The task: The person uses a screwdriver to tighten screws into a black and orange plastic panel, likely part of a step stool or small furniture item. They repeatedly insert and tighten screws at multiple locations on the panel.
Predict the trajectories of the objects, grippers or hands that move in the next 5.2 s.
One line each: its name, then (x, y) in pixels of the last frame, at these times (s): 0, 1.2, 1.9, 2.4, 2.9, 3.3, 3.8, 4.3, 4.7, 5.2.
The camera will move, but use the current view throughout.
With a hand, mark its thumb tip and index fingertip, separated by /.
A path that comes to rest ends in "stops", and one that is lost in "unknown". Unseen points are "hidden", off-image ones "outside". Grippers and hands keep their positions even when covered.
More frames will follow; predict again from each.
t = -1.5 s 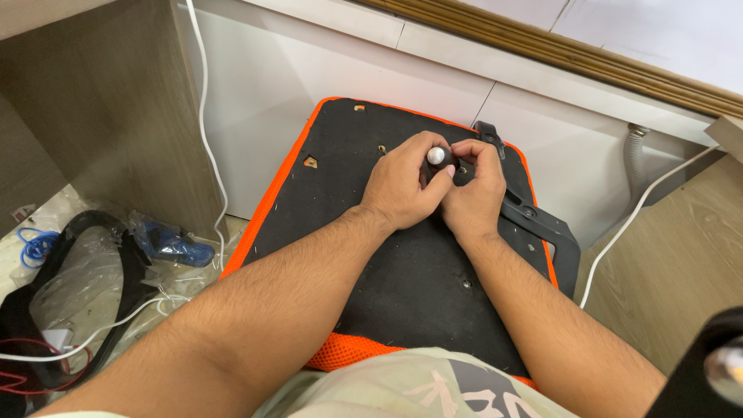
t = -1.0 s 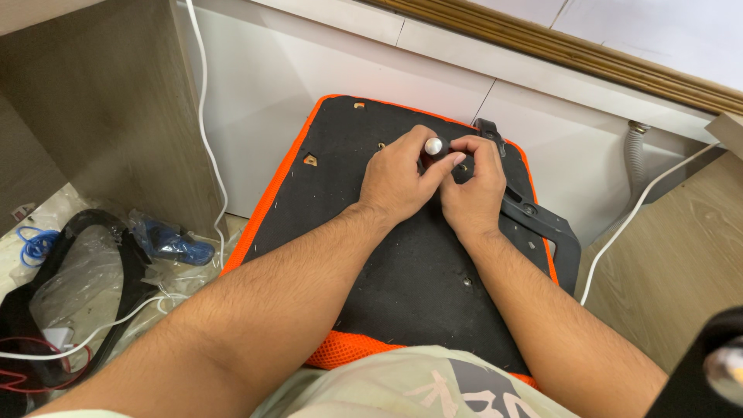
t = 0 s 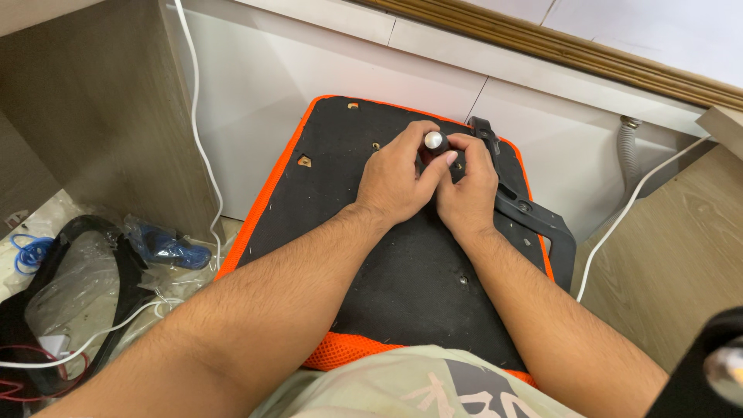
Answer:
black and red screwdriver with silver cap: (435, 145) (437, 142) (431, 139) (422, 139) (425, 133) (429, 144) (438, 148) stops
left hand: (451, 155)/(436, 135) (451, 152)/(434, 138) (448, 149)/(427, 137) (438, 144)/(426, 126) (440, 145)/(421, 122) (449, 150)/(425, 138) (449, 160)/(433, 135) (439, 161)/(435, 127) stops
right hand: (437, 156)/(449, 140) (440, 151)/(451, 138) (438, 158)/(448, 139) (441, 167)/(435, 121) (433, 153)/(440, 120) (430, 155)/(441, 126) (426, 159)/(442, 137) (430, 154)/(435, 136) (420, 156)/(436, 139) (419, 154)/(436, 136)

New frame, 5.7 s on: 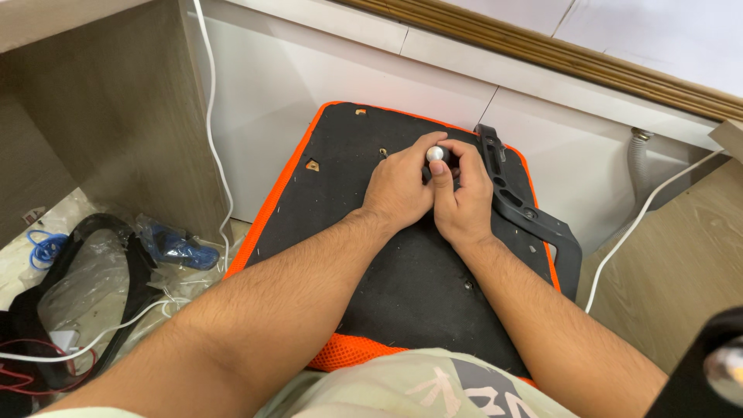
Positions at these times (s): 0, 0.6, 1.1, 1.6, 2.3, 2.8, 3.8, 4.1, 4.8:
black and red screwdriver with silver cap: (440, 158) (432, 157) (433, 159) (434, 158) (434, 157) (441, 159) (510, 157) (527, 161) (492, 156)
left hand: (444, 169)/(441, 134) (444, 167)/(437, 140) (440, 171)/(435, 141) (443, 168)/(436, 143) (437, 172)/(434, 138) (440, 168)/(440, 127) (416, 177)/(402, 141) (387, 167)/(361, 146) (406, 154)/(401, 157)
right hand: (432, 160)/(441, 146) (427, 159)/(436, 146) (427, 159)/(435, 146) (420, 166)/(439, 146) (427, 160)/(436, 143) (426, 169)/(443, 149) (510, 140)/(518, 138) (542, 145)/(531, 151) (507, 142)/(498, 149)

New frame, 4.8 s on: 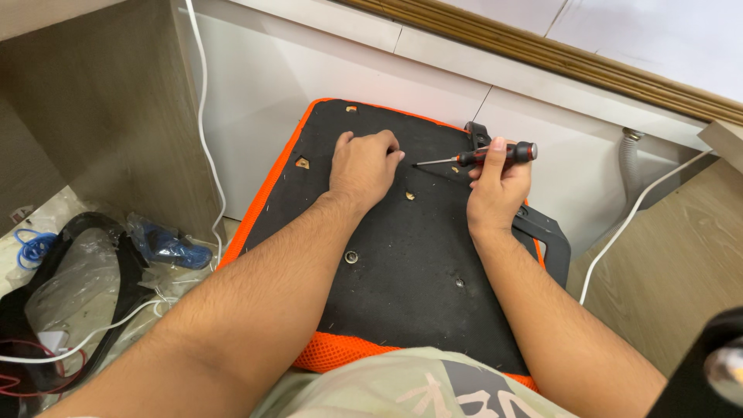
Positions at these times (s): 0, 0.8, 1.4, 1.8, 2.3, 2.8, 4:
black and red screwdriver with silver cap: (485, 154) (455, 167) (448, 163) (452, 155) (471, 154) (464, 158) (451, 161)
left hand: (400, 153)/(395, 155) (416, 163)/(411, 153) (405, 151)/(402, 146) (389, 149)/(383, 139) (382, 145)/(375, 132) (379, 155)/(377, 134) (360, 167)/(386, 133)
right hand: (500, 141)/(491, 147) (450, 165)/(451, 161) (443, 163)/(459, 154) (458, 149)/(468, 152) (486, 143)/(490, 152) (485, 143)/(483, 151) (469, 152)/(469, 154)

